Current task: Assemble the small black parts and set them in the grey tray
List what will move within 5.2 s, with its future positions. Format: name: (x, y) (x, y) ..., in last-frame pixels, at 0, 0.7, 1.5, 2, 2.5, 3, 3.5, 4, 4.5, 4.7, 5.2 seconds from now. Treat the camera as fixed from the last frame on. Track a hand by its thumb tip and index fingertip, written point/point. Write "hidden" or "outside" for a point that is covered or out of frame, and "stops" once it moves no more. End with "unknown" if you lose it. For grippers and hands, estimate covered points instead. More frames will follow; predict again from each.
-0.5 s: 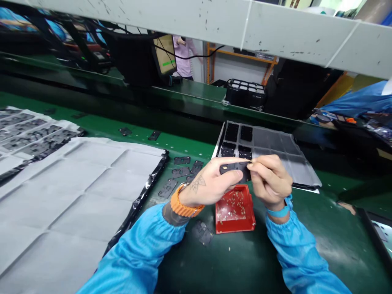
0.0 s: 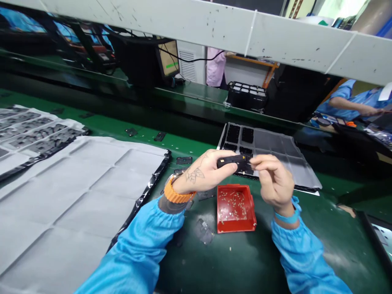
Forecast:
small black plastic plate: (236, 163) (239, 174) (238, 175) (237, 174) (238, 164) (237, 160) (236, 158) (238, 159) (239, 162) (243, 164) (248, 165)
left hand: (238, 167)/(240, 168) (243, 179)/(242, 185) (243, 180)/(243, 186) (241, 182)/(236, 185) (239, 168)/(230, 176) (238, 163)/(225, 169) (238, 162)/(228, 169) (239, 163)/(233, 169) (241, 164)/(235, 170) (246, 167)/(243, 171) (246, 165)/(247, 165)
right hand: (258, 172)/(255, 174) (249, 178)/(239, 176) (248, 179)/(238, 174) (246, 182)/(237, 177) (257, 184)/(264, 191) (243, 205)/(243, 209) (240, 206)/(240, 211) (240, 205)/(244, 208) (249, 203)/(247, 196) (255, 169)/(252, 160) (256, 165)/(252, 161)

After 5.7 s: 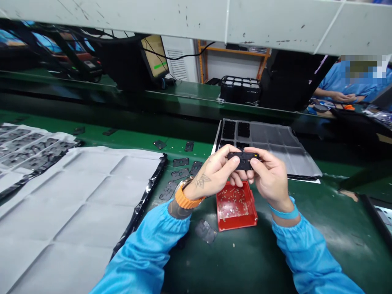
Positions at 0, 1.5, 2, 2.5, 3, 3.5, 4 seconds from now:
small black plastic plate: (243, 160) hidden hidden (344, 147) (279, 149) (246, 159) (244, 160)
small black plastic plate: (189, 146) (223, 176) (220, 176) hidden hidden hidden hidden
small black plastic plate: (160, 145) (160, 145) (170, 149) (249, 169) (258, 188) stops
left hand: (243, 157)/(239, 160) (222, 182)/(222, 175) (185, 136)/(180, 132) (244, 174)/(252, 168) (270, 164)/(271, 151) (246, 159)/(249, 152) (241, 154)/(245, 153)

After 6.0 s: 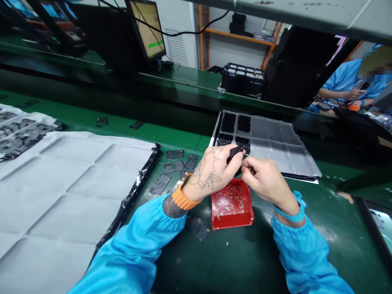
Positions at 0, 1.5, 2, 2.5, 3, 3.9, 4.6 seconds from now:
small black plastic plate: (236, 154) (245, 170) (242, 167) (243, 168) (240, 155) (242, 126) (244, 125)
small black plastic plate: (137, 125) (137, 125) (137, 125) (137, 125) (137, 125) (153, 133) (251, 155)
left hand: (238, 153)/(240, 158) (245, 173)/(239, 181) (243, 169)/(236, 178) (243, 170)/(235, 180) (245, 158)/(242, 165) (166, 133)/(160, 131) (245, 156)/(243, 156)
right hand: (246, 169)/(251, 176) (250, 172)/(252, 172) (249, 170)/(248, 171) (250, 169)/(248, 172) (244, 161)/(244, 161) (242, 129)/(244, 127) (245, 149)/(245, 145)

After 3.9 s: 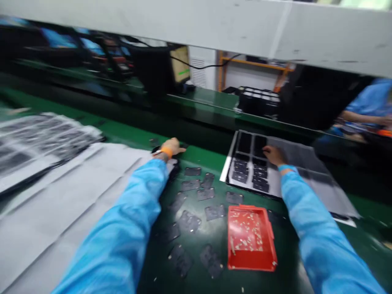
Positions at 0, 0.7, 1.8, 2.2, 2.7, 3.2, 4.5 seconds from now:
small black plastic plate: (178, 149) (289, 198) (299, 241) (292, 244) (282, 249) (277, 246) (294, 225)
left hand: (187, 149)/(183, 147) (272, 187)/(268, 185) (271, 196)/(279, 191) (268, 202)/(277, 190) (263, 207)/(275, 194) (263, 212)/(274, 208) (265, 200)/(263, 197)
right hand: (260, 149)/(262, 147) (271, 179)/(270, 173) (281, 199)/(280, 207) (278, 222)/(279, 232) (272, 225)/(262, 225) (273, 229)/(261, 228) (276, 202)/(270, 188)

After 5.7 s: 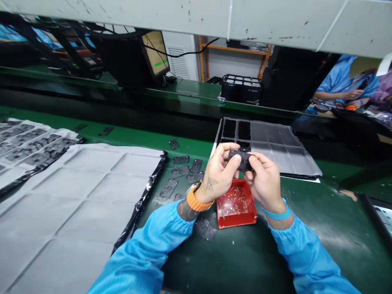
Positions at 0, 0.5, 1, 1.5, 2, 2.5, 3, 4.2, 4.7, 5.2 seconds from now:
small black plastic plate: (241, 159) (234, 165) (238, 162) (235, 163) (243, 173) (245, 176) (243, 174) (264, 164) (261, 144) (260, 145)
small black plastic plate: (174, 144) (174, 144) (174, 144) (174, 144) (174, 144) (174, 144) (174, 144) (197, 150) (212, 136) (222, 136)
left hand: (242, 155)/(238, 154) (237, 162)/(242, 147) (238, 165)/(244, 158) (239, 164)/(246, 157) (242, 179)/(254, 162) (240, 180)/(251, 159) (244, 181)/(253, 157) (197, 151)/(194, 146) (213, 133)/(209, 131) (223, 140)/(221, 132)
right hand: (248, 156)/(244, 158) (243, 176)/(241, 181) (245, 180)/(250, 186) (244, 168)/(241, 169) (249, 176)/(258, 182) (250, 180)/(256, 182) (248, 180)/(254, 183) (264, 159)/(263, 163) (257, 142)/(258, 138) (256, 145)/(258, 144)

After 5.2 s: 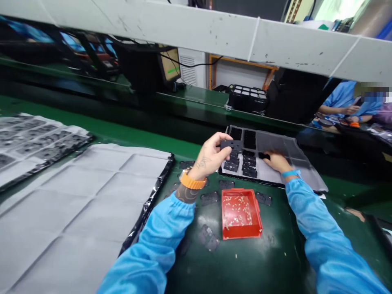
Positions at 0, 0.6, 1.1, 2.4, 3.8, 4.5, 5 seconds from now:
small black plastic plate: (232, 146) (254, 158) (251, 170) (244, 174) (242, 176) stops
left hand: (232, 150)/(230, 142) (261, 172)/(249, 147) (252, 175)/(259, 170) (248, 176)/(254, 171) (248, 179)/(257, 178) (249, 179)/(258, 179) (247, 178)/(256, 176)
right hand: (261, 156)/(262, 155) (255, 163)/(261, 163) (261, 166)/(257, 167) (256, 174)/(249, 172) (256, 178)/(249, 175) (257, 177)/(250, 176) (258, 178)/(254, 173)

